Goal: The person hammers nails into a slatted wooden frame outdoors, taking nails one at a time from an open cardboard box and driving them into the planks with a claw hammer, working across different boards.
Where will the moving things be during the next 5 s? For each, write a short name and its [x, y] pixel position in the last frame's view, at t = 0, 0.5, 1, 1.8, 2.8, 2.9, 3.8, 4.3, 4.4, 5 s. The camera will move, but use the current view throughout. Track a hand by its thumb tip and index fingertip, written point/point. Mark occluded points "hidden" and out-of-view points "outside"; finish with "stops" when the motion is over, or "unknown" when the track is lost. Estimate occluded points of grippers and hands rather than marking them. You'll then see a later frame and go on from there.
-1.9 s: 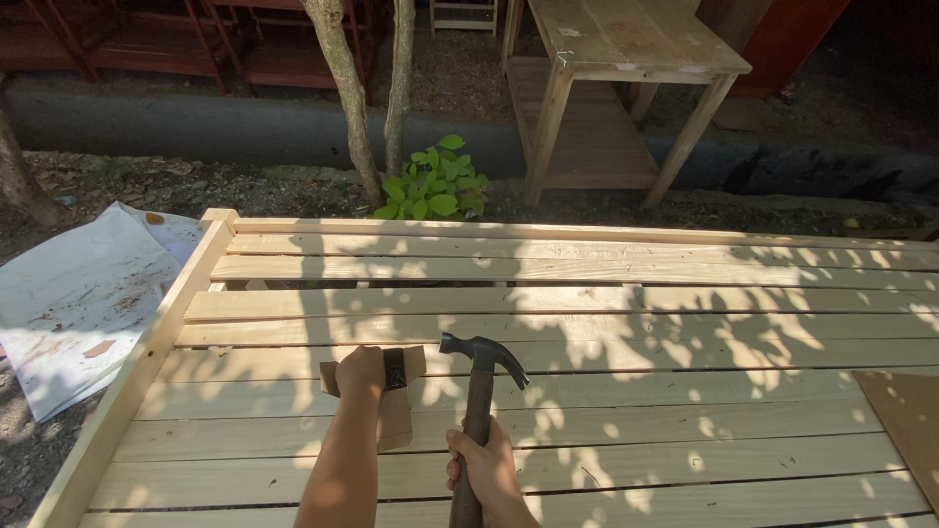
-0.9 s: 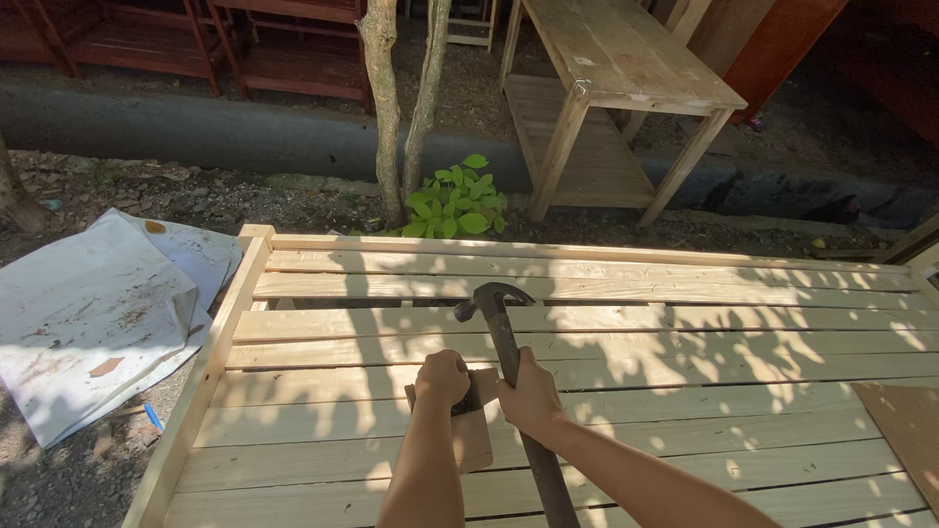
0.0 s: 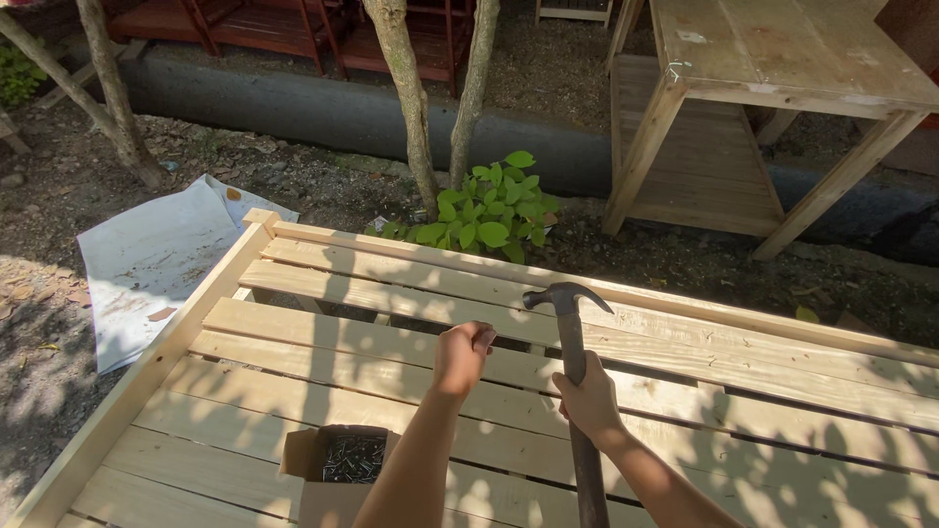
claw hammer with wooden handle: [578, 384] [588, 399] [602, 420] [598, 426] [595, 423] [595, 418] [579, 395] [580, 394] [592, 392] [579, 393]
left hand: [493, 335]/[494, 330] [488, 337]/[488, 338] [524, 340]/[522, 341] [522, 340]/[518, 342] [524, 345]/[520, 346] [524, 345]/[519, 347] [525, 347]/[523, 350] [503, 346]/[504, 329] [504, 346]/[504, 328] [515, 348]/[512, 334]
right hand: [555, 375]/[568, 368] [568, 388]/[576, 380] [583, 414]/[591, 414] [577, 425]/[582, 419] [578, 422]/[579, 421] [578, 416]/[579, 417] [563, 393]/[574, 388] [564, 383]/[575, 379] [574, 384]/[584, 378] [560, 385]/[573, 382]

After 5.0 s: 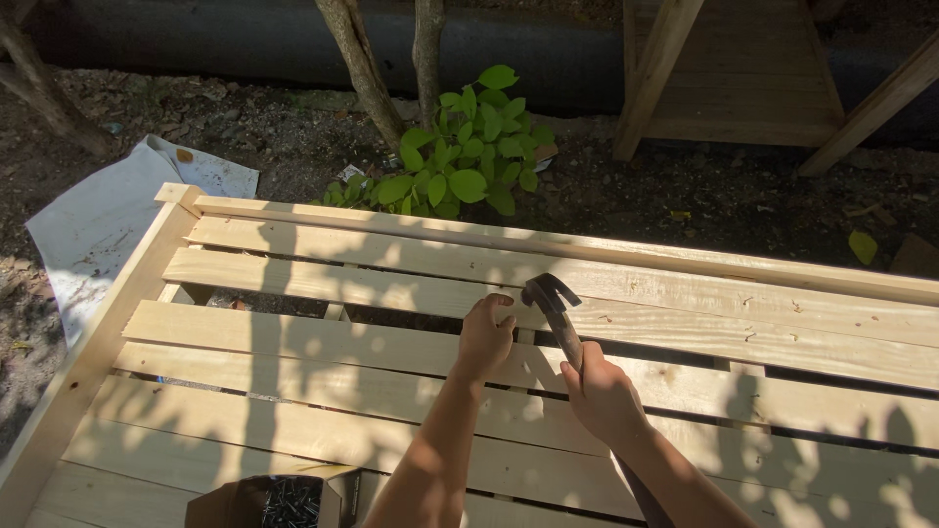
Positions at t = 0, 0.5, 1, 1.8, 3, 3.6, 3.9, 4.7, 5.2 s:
claw hammer with wooden handle: [584, 374] [473, 385] [453, 407] [534, 385] [590, 379] stops
small metal nail: hidden hidden hidden [491, 381] [519, 279] stops
left hand: [510, 318]/[507, 301] [397, 398]/[397, 385] [325, 469]/[333, 468] [488, 381]/[484, 361] [521, 279]/[519, 277] [520, 281]/[521, 280] [521, 282]/[521, 277] [522, 281]/[511, 248] [523, 281]/[517, 255]
right hand: [562, 365]/[577, 361] [449, 380]/[462, 390] [432, 405]/[449, 416] [500, 389]/[510, 374] [564, 373]/[575, 367] [564, 374]/[575, 369] [565, 373]/[576, 368] stops

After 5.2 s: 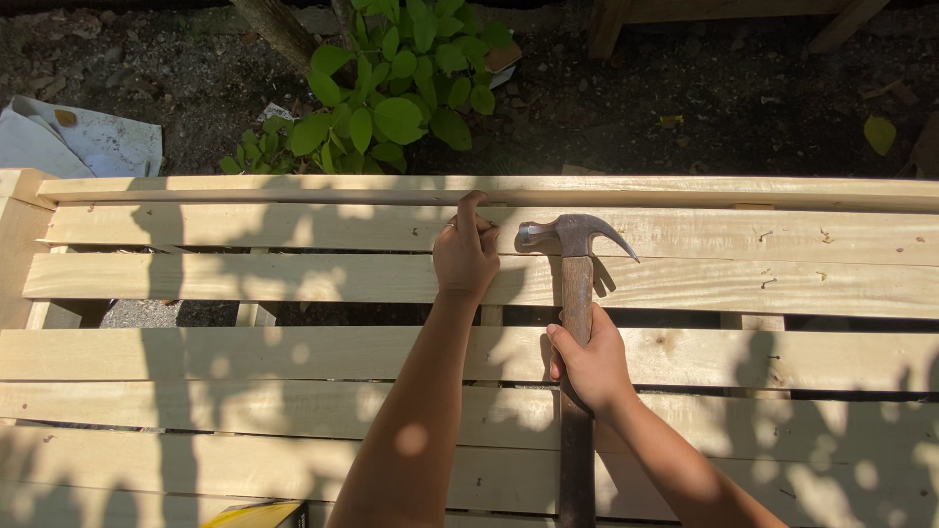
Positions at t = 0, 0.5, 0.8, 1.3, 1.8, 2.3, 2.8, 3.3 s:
claw hammer with wooden handle: [577, 334] [580, 329] [580, 309] [567, 310] [567, 311] [583, 305] [585, 320] [499, 320]
left hand: [493, 229]/[482, 199] [497, 230]/[476, 194] [500, 231]/[479, 198] [501, 227]/[481, 197] [458, 231]/[448, 204] [462, 232]/[455, 209] [481, 263]/[492, 237] [360, 310]/[372, 276]
right hand: [550, 326]/[558, 318] [554, 312]/[561, 318] [553, 287]/[570, 280] [538, 291]/[562, 288] [539, 294]/[562, 293] [560, 297]/[577, 290] [564, 310]/[573, 322] [466, 305]/[479, 320]

